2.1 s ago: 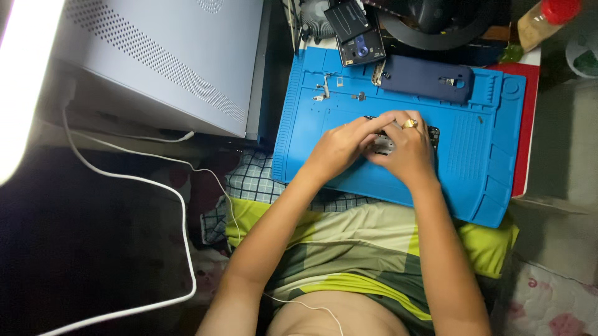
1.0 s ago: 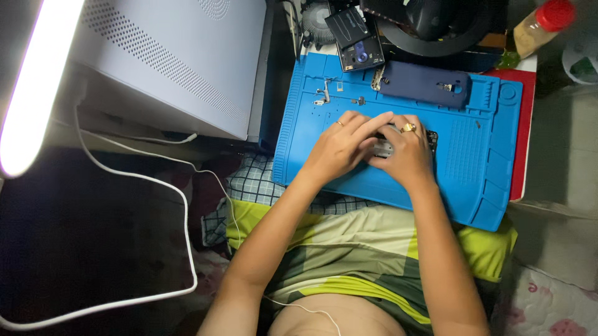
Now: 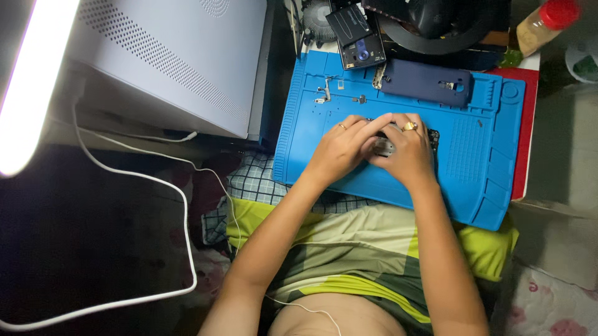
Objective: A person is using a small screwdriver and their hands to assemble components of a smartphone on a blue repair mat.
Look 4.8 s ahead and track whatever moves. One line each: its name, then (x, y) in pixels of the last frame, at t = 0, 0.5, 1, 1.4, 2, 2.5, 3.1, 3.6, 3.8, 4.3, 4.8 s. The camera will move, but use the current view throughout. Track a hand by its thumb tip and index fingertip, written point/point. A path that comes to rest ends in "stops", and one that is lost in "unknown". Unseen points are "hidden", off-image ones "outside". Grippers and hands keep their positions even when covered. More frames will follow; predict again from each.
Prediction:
small gold screwdriver: hidden hidden hidden (353, 115) (324, 85) (335, 91) (351, 118) (329, 100) (329, 83) (322, 94) (342, 113)
left hand: (376, 136)/(387, 114) (378, 136)/(390, 113) (375, 135)/(387, 111) (364, 125)/(353, 91) (337, 89)/(331, 86) (345, 93)/(339, 89) (362, 125)/(356, 116) (338, 99)/(332, 95) (338, 87)/(334, 89) (330, 94)/(326, 92) (352, 119)/(336, 95)
right hand: (369, 148)/(379, 131) (371, 151)/(380, 132) (366, 147)/(378, 129) (364, 150)/(375, 126) (363, 150)/(373, 136) (363, 152)/(373, 142) (362, 150)/(373, 131) stops

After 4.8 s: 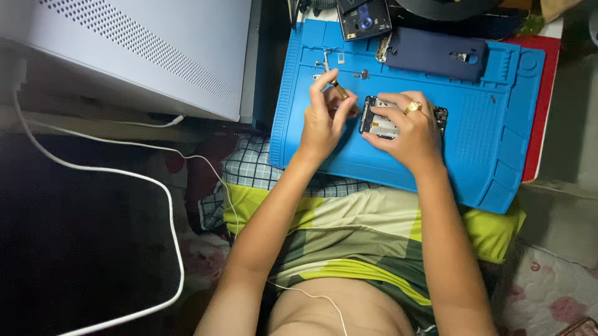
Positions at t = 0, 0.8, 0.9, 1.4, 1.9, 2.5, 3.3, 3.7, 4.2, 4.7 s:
small gold screwdriver: (342, 92) (369, 116) (370, 115) (372, 106) (373, 107) (369, 108) (357, 99) (314, 63) (322, 60) (334, 84)
left hand: (353, 98)/(336, 71) (377, 115)/(386, 100) (377, 116)/(388, 103) (371, 110)/(385, 88) (373, 111)/(384, 88) (368, 114)/(378, 87) (360, 108)/(356, 78) (325, 70)/(318, 55) (333, 62)/(327, 58) (339, 96)/(339, 89)

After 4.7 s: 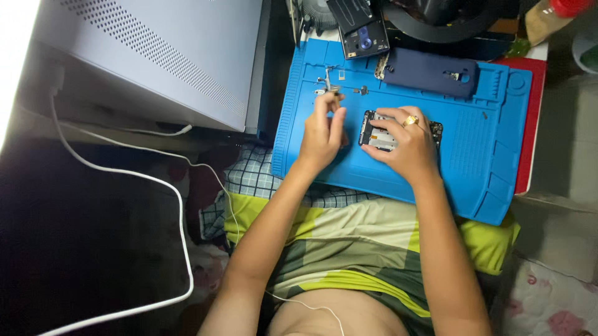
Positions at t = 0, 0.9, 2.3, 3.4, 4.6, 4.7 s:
small gold screwdriver: (335, 98) (308, 91) (310, 84) (319, 88) (309, 84) (309, 83)
left hand: (341, 109)/(340, 102) (307, 88)/(305, 76) (314, 83)/(306, 73) (317, 86)/(314, 72) (308, 83)/(303, 68) (307, 83)/(303, 68)
right hand: (365, 143)/(373, 124) (365, 146)/(374, 113) (366, 137)/(374, 113) (341, 112)/(347, 107) (335, 104)/(340, 106) (336, 105)/(342, 108)

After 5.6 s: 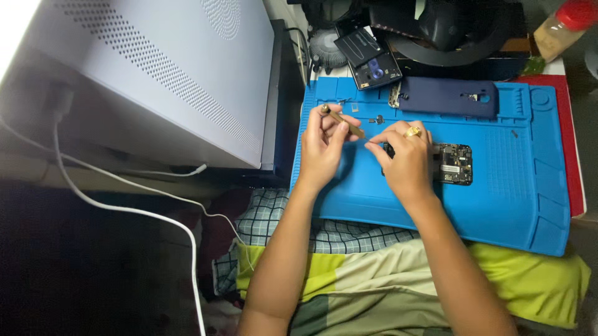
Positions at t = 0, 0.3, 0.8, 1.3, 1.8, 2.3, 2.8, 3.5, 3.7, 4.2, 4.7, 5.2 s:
small gold screwdriver: (344, 122) (367, 135) (393, 111) (374, 115) (374, 117) (386, 123) (392, 124) (379, 125) (382, 128) (380, 129) (391, 138) (398, 142)
left hand: (344, 123)/(340, 109) (375, 138)/(369, 124) (401, 119)/(398, 100) (378, 120)/(367, 91) (375, 120)/(364, 91) (387, 129)/(382, 101) (392, 135)/(389, 107) (382, 128)/(375, 103) (386, 133)/(380, 106) (387, 136)/(382, 110) (392, 149)/(394, 122) (400, 151)/(399, 136)
right hand: (366, 143)/(376, 144) (385, 155)/(396, 156) (406, 157)/(424, 138) (394, 171)/(399, 155) (396, 174)/(397, 162) (398, 176)/(393, 161) (398, 177)/(395, 163) (398, 178)/(396, 157) (398, 179)/(396, 155) (398, 177)/(395, 155) (398, 179)/(396, 154) (397, 179)/(401, 160)

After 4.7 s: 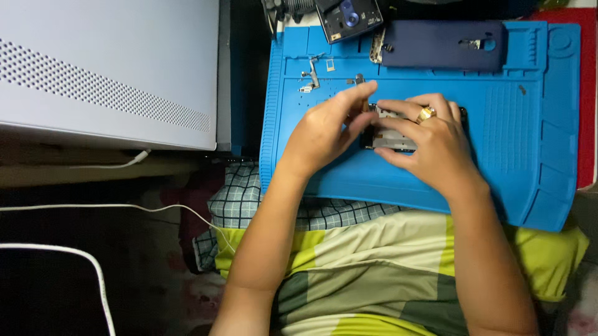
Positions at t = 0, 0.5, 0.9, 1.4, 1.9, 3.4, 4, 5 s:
left hand: (369, 118)/(369, 84) (375, 121)/(372, 103) stops

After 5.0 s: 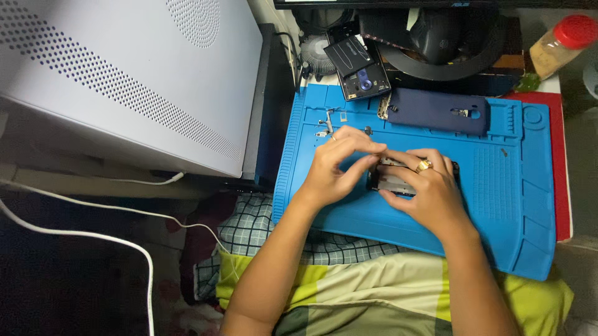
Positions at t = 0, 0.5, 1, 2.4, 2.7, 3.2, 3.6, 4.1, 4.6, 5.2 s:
small gold screwdriver: (376, 155) (376, 158) (374, 158) (377, 158) (376, 160) (359, 144) (361, 150) stops
left hand: (378, 156)/(384, 150) (384, 163)/(384, 151) (383, 162)/(384, 154) (381, 158)/(387, 152) (384, 161)/(387, 153) (366, 145)/(371, 137) (369, 149)/(375, 143) stops

